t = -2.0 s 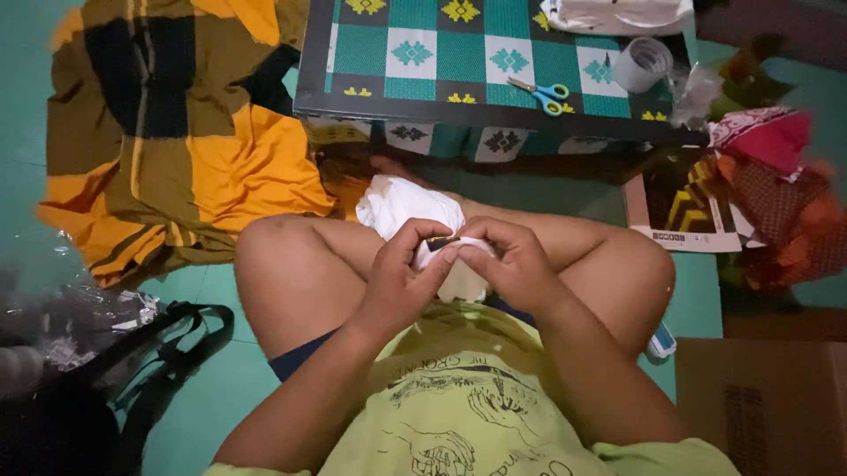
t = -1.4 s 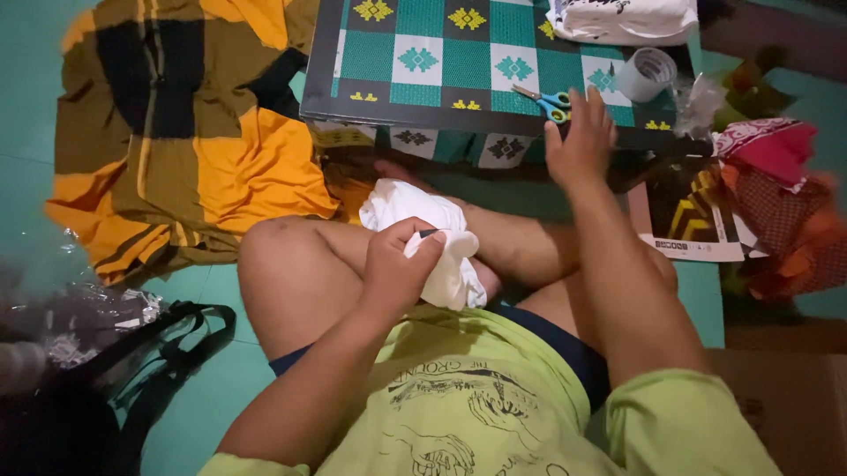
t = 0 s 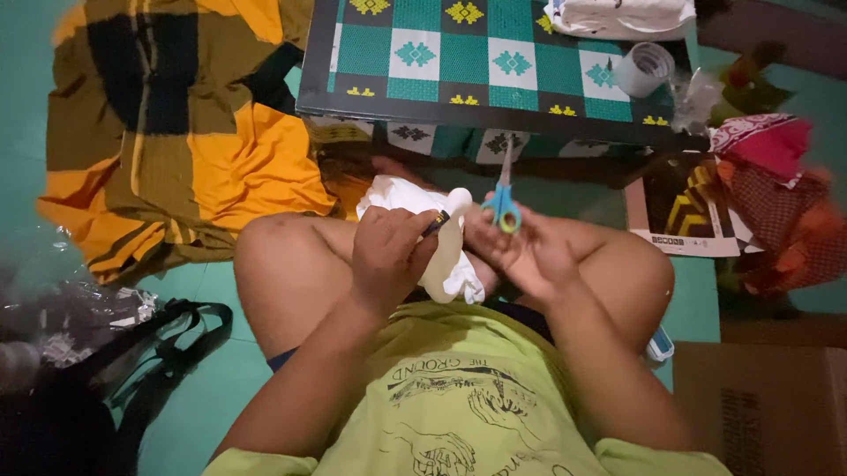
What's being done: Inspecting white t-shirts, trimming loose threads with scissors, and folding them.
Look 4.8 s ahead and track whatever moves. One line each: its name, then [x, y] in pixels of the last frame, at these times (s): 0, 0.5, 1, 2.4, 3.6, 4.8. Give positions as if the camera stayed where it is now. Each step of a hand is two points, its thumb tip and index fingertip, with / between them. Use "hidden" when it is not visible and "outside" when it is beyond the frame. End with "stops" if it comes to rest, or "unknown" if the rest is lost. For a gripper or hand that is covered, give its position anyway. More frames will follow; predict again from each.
blue-handled scissors: [503, 196] [472, 302] [480, 294] [479, 298] [568, 103] [568, 103]
left hand: [432, 222]/[433, 214] [437, 226]/[444, 217] [452, 244]/[459, 234] [460, 255]/[469, 244] [419, 196]/[422, 193] [387, 201]/[397, 203]
right hand: [525, 209]/[492, 192] [497, 330]/[448, 309] [512, 327]/[453, 308] [506, 333]/[462, 318] [453, 240]/[450, 237] [537, 227]/[533, 223]

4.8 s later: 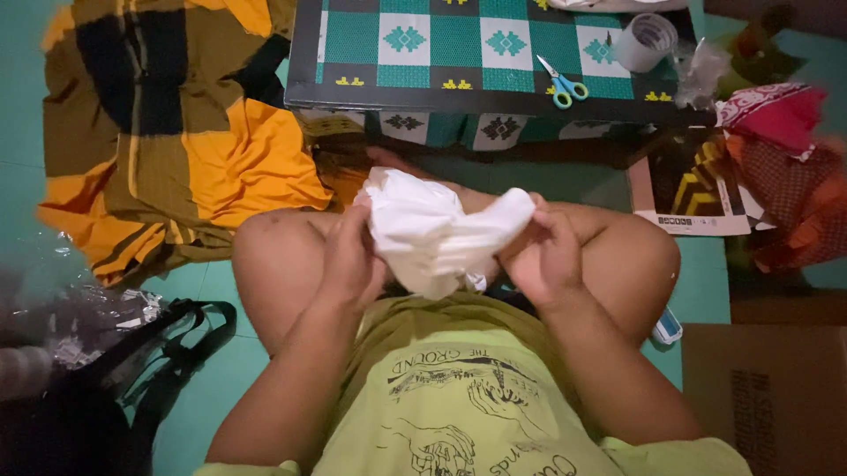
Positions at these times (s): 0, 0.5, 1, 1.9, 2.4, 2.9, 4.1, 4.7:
white t-shirt: [437, 238] [446, 226] [423, 252] [438, 228] [443, 230] [442, 236] [449, 261] [451, 262]
left hand: [377, 194]/[388, 196] [265, 200]/[272, 215] [401, 214]/[397, 223] [309, 161]/[315, 172] [320, 165]/[325, 178] [329, 171]/[334, 176] [434, 217]/[440, 201] [445, 221]/[447, 216]
right hand: [532, 214]/[528, 210] [643, 195]/[636, 194] [448, 252]/[440, 204] [576, 208]/[554, 193] [593, 199]/[581, 175] [572, 218]/[559, 192] [498, 243]/[490, 210] [491, 245]/[482, 215]

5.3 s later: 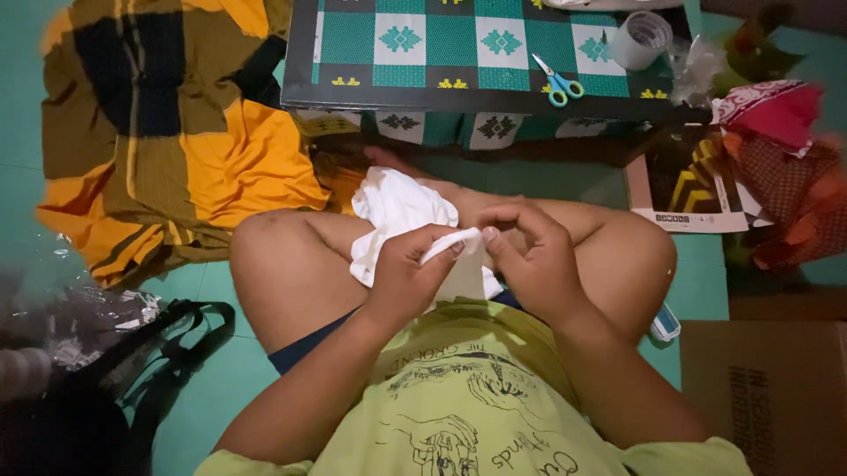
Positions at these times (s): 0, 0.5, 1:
left hand: [462, 242]/[470, 236] [457, 244]/[465, 249] [469, 261]/[474, 239]
right hand: [484, 228]/[477, 214] [465, 251]/[456, 241] [471, 237]/[469, 241]

